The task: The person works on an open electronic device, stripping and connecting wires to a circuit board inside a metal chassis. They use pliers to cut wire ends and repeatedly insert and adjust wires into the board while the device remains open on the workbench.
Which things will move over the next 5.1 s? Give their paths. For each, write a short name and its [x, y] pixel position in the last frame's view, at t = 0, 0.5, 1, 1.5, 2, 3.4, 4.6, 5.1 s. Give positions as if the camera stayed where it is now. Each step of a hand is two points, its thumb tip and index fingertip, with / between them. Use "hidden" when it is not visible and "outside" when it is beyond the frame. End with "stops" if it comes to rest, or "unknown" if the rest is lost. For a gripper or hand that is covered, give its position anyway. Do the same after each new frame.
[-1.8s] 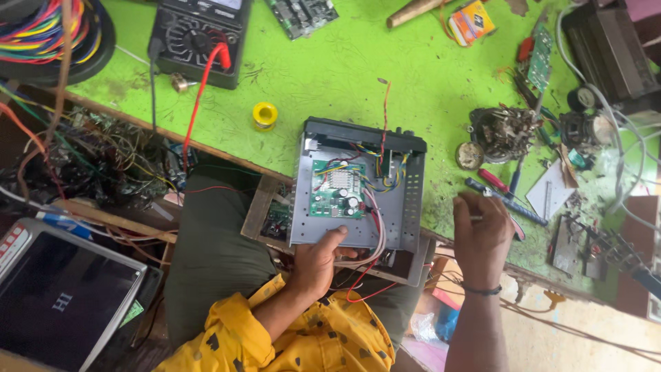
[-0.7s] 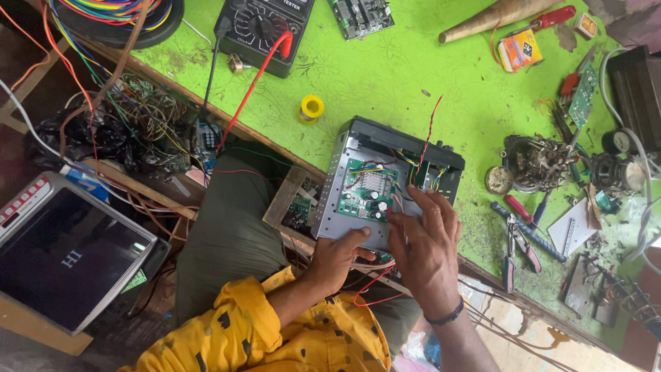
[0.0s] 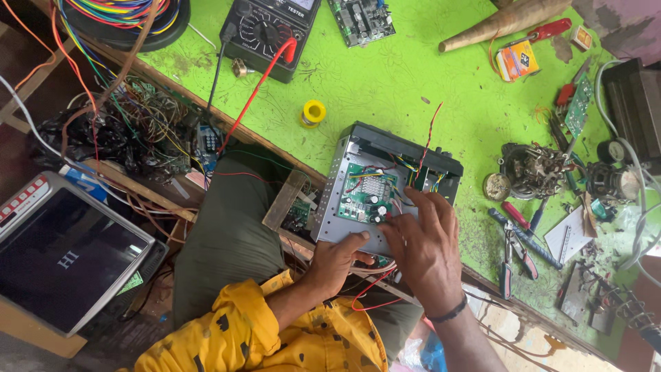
left hand: [364, 235]/[368, 222] [362, 236]/[367, 224] [362, 235]/[368, 225] [358, 238]/[366, 230] [352, 236]/[358, 234] stops
right hand: [386, 229]/[394, 217] [380, 232]/[393, 210] [380, 231]/[395, 213] [351, 271]/[374, 247] [359, 271]/[368, 255] [357, 275]/[375, 257] [361, 270]/[384, 256] [359, 274]/[385, 258]

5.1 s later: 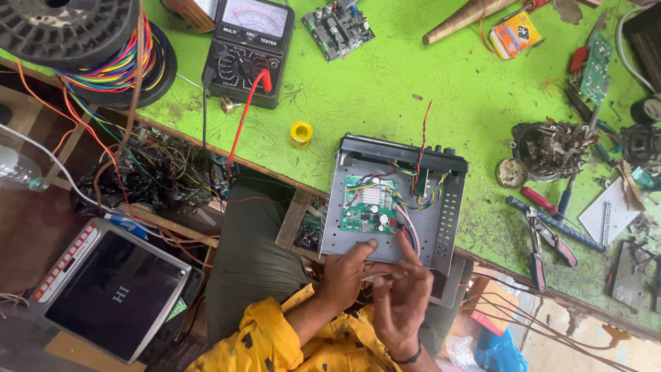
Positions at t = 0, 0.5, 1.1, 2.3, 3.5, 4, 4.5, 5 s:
open metal chassis with circuit board: [393, 202] [396, 199] [404, 200] [402, 198] [404, 198] [403, 199] [401, 200] [402, 222]
left hand: [367, 247]/[378, 240] [372, 240]/[376, 234] [383, 238]/[387, 229] [382, 234]/[387, 224] [384, 236]/[386, 224] [383, 235]/[385, 224] [385, 241]/[388, 229] [376, 274]/[381, 260]
right hand: [381, 280]/[405, 262] [410, 262]/[427, 249] [410, 241]/[398, 223] [413, 242]/[402, 226] [419, 241]/[404, 227] [417, 239]/[401, 226] [401, 246]/[398, 231] [388, 253]/[392, 234]

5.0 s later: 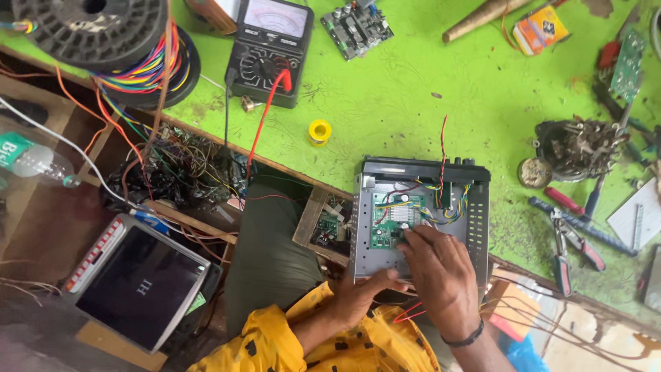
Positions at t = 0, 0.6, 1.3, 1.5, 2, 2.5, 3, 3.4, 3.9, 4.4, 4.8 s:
open metal chassis with circuit board: [419, 221] [417, 225] [416, 224] [415, 225] [417, 226] [418, 225] [416, 226] [408, 222] [383, 208] [377, 205] [380, 203]
left hand: [392, 273]/[398, 259] [377, 278]/[345, 217] [363, 260]/[342, 212] [363, 260]/[343, 212] [363, 262]/[343, 214] [364, 258]/[342, 211] [366, 259]/[345, 212] [375, 260]/[346, 189] [350, 249]/[382, 182] [341, 246]/[372, 188] [340, 241]/[372, 186]
right hand: [405, 252]/[409, 233] [398, 261]/[404, 233] [398, 259]/[406, 234] [399, 259]/[406, 235] [398, 261]/[406, 235] [412, 262]/[412, 233] [431, 266]/[458, 238] [460, 263]/[476, 238] [424, 256]/[443, 230] [408, 263]/[433, 233] [415, 256]/[436, 222]

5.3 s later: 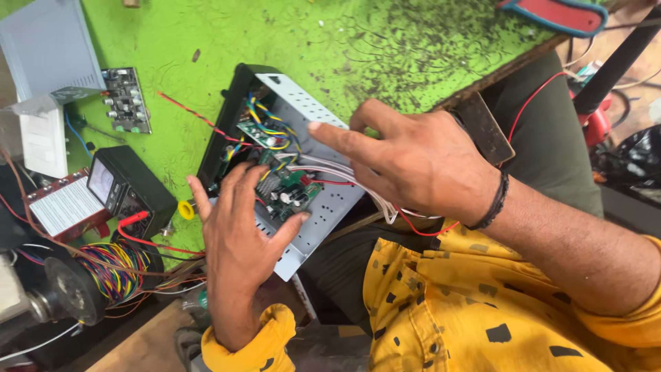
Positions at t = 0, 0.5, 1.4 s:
left hand: [305, 218]/[262, 166] [286, 231]/[243, 178] [293, 227]/[249, 177]
right hand: [354, 166]/[314, 126] [350, 183]/[324, 131] [368, 100]/[363, 82]

